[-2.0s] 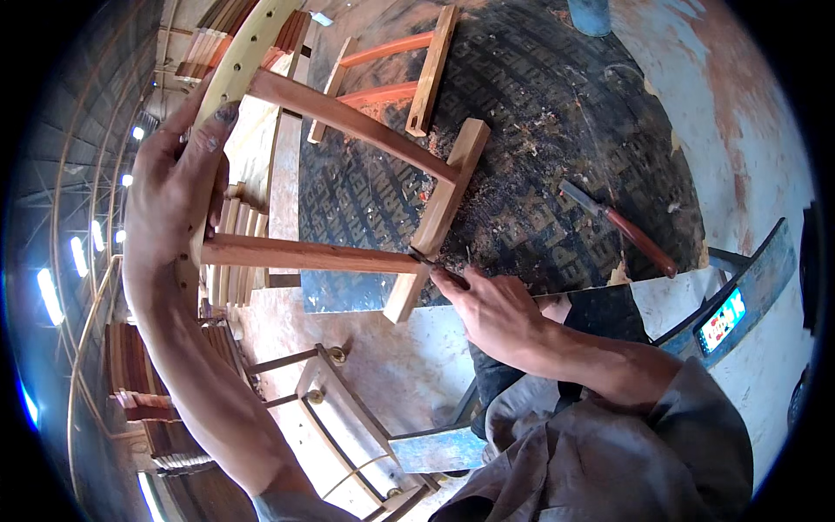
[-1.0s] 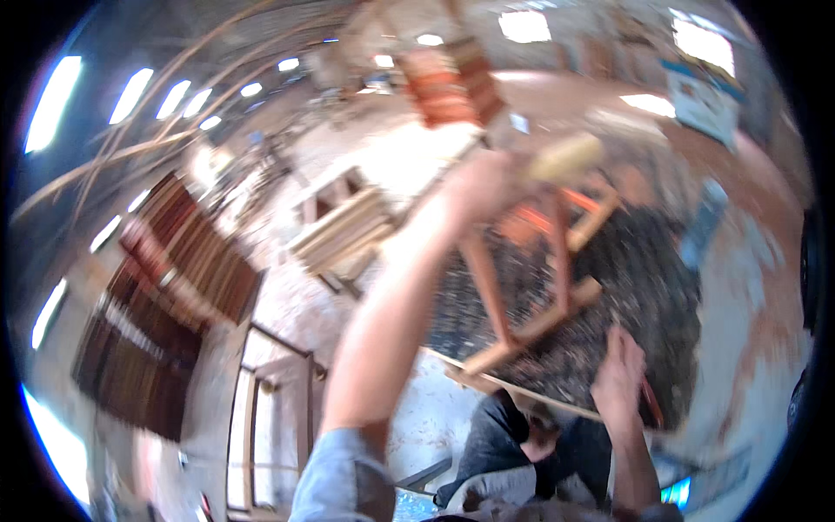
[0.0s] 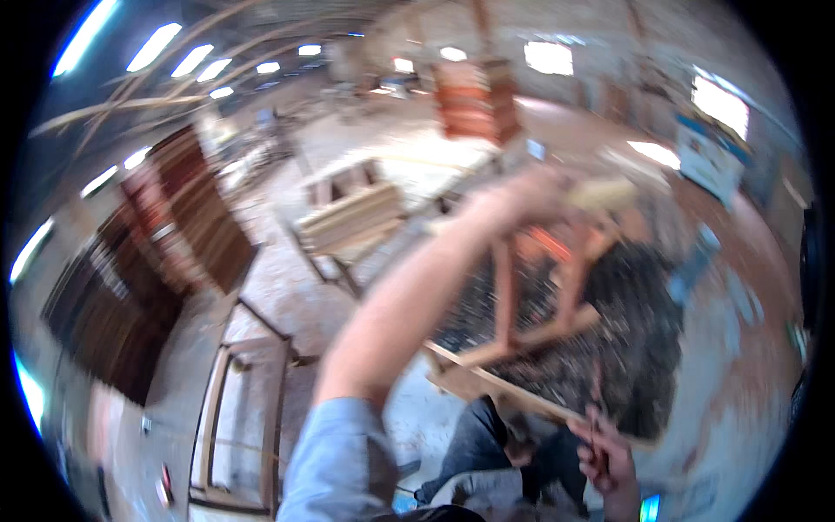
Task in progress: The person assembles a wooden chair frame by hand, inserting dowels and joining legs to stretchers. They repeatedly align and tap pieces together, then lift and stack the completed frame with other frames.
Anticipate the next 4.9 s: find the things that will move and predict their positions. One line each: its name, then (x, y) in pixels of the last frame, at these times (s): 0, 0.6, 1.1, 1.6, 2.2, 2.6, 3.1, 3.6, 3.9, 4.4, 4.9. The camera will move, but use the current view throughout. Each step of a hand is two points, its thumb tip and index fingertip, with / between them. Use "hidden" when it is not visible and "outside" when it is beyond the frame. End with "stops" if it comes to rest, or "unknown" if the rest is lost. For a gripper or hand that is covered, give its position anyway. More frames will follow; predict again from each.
knife with orange-red handle: (595, 431) (582, 404) (573, 352) (565, 352) (566, 354) (550, 356) (551, 356) (508, 370) (502, 367) (503, 365) (489, 381)
left hand: (582, 221)/(577, 195) (539, 217)/(533, 186) (546, 214)/(544, 186) (544, 214)/(534, 184) (544, 212)/(537, 183) (548, 215)/(542, 182) (552, 215)/(544, 181) (548, 210)/(542, 183) (553, 212)/(551, 186) (561, 211)/(556, 195) (563, 210)/(555, 191)
right hand: (595, 427)/(587, 410) (579, 422)/(579, 400) (575, 368)/(578, 340) (567, 368)/(565, 344) (570, 369)/(570, 347) (552, 379)/(553, 347) (552, 375)/(551, 345) (507, 400)/(514, 366) (500, 396)/(504, 360) (501, 385)/(504, 353) (486, 417)/(492, 378)

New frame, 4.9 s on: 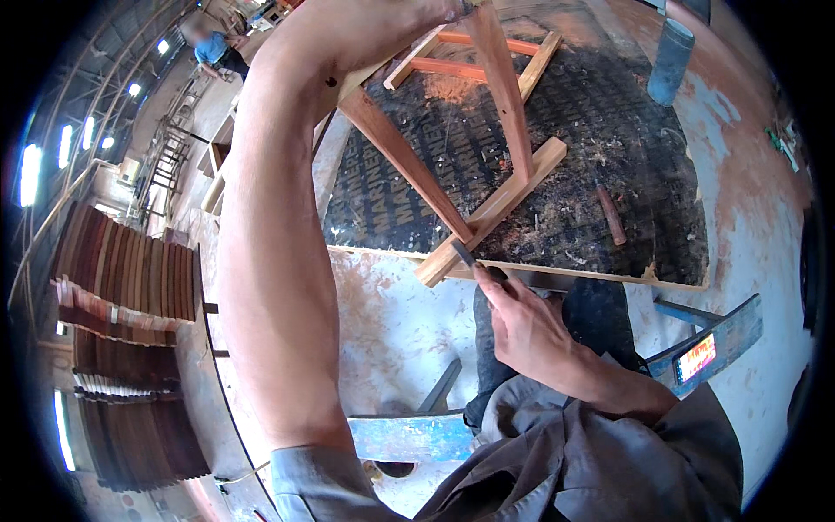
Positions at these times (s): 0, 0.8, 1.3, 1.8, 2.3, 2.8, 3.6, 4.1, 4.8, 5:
knife with orange-red handle: (479, 270) (481, 270) (459, 248) (476, 273) (589, 242) (659, 192) (653, 194) (654, 191) (646, 190) (646, 189)
left hand: (469, 7)/outside (477, 6)/outside (498, 6)/outside (464, 3)/(440, 1) (454, 21)/outside (425, 31)/(418, 6) (412, 38)/(399, 13) (403, 34)/(396, 12) (399, 30)/(392, 12) (408, 25)/(387, 14)
right hand: (496, 315)/(480, 265) (502, 317)/(485, 268) (479, 292)/(462, 247) (500, 318)/(479, 260) (601, 277)/(598, 236) (655, 215)/(658, 189) (649, 220)/(652, 195) (646, 219)/(649, 193) (636, 218)/(642, 189) (635, 217)/(640, 188)

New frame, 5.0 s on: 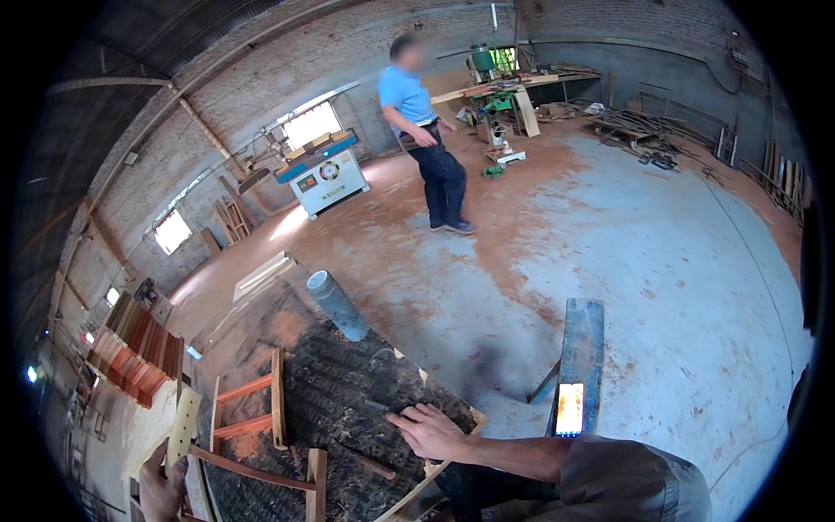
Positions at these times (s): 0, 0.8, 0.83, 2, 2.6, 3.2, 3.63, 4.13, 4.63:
wooden chair frame with pale drilled curved rail: (248, 491) (242, 481) (246, 489) (269, 516) (240, 483) outside outside outside outside
knife with orange-red handle: (391, 414) hidden hidden (401, 421) (389, 419) (404, 427) stops
left hand: (184, 460)/(173, 445) (197, 426)/(184, 420) (197, 427)/(183, 424) (192, 475)/(163, 458) (181, 441)/(172, 419) outside outside (312, 492)/(302, 484) (313, 502)/(302, 489)
right hand: (405, 435)/(389, 417) (420, 408)/(401, 397) (422, 405)/(403, 395) (414, 435)/(399, 425) (401, 432)/(387, 423) (432, 419)/(417, 404) (479, 497)/(467, 497) (476, 489)/(471, 495) (468, 495)/(465, 498)

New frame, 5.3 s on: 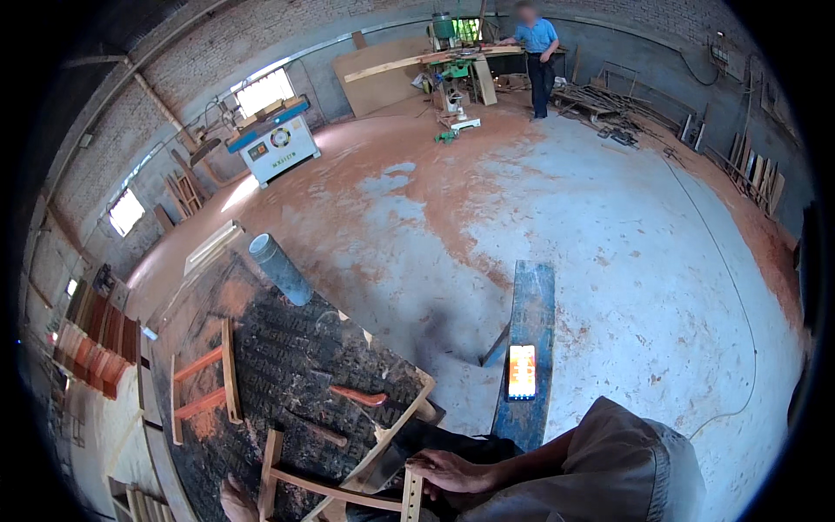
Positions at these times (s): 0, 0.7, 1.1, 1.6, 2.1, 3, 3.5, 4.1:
wooden chair frame with pale drilled curved rail: (333, 502) (300, 503) (202, 487) (211, 474) (216, 472) (219, 477) stops
left hand: (238, 477)/(241, 479) (212, 481)/(214, 475) (126, 477)/(102, 439) (152, 454)/(123, 416) (155, 455)/(130, 418) (162, 477)/(135, 436) stops
right hand: (404, 464)/(408, 471) (391, 473)/(390, 474) (419, 483)/(408, 456) (435, 477)/(426, 446) stops

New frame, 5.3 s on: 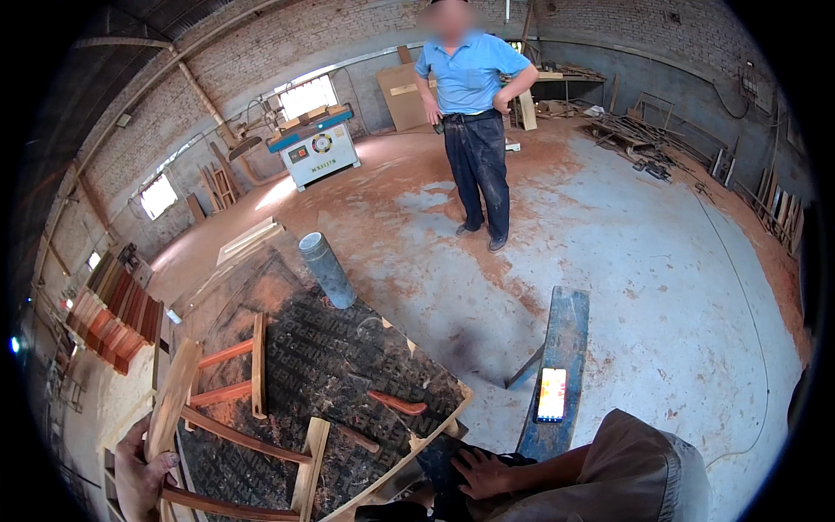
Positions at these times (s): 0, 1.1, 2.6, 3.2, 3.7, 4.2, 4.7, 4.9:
wooden chair frame with pale drilled curved rail: (240, 470) (239, 469) (239, 465) (242, 462) (242, 440) (246, 446) (240, 466) (235, 469)
left hand: (182, 460)/(153, 420) (182, 462)/(157, 423) (169, 454)/(152, 446) (171, 456)/(155, 448) (170, 445)/(160, 438) (175, 437)/(165, 430) (180, 454)/(163, 440) (176, 457)/(160, 439)

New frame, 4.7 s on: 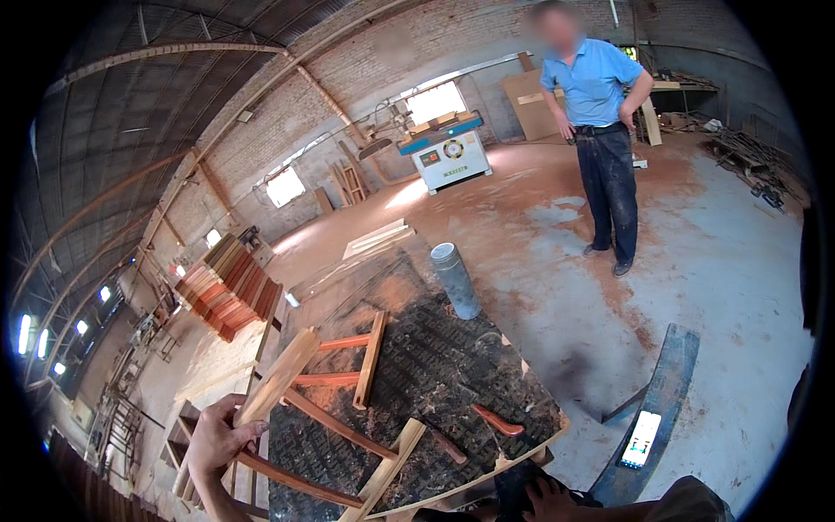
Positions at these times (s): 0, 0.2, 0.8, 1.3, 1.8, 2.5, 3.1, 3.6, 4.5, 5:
wooden chair frame with pale drilled curved rail: (321, 450) (315, 452) (315, 453) (314, 450) (292, 452) (302, 452) (306, 453) (310, 453) (318, 440) (312, 451)
left hand: (265, 428)/(251, 412) (260, 430)/(248, 411) (260, 432)/(250, 404) (249, 428)/(243, 396) (223, 410)/(213, 385) (237, 417)/(224, 391) (242, 420)/(226, 390) (244, 422)/(229, 392) (250, 427)/(242, 395) (252, 430)/(235, 391)
right hand: (521, 515)/(529, 483) (520, 515)/(528, 485) (519, 516)/(528, 485) outside outside outside outside outside stops

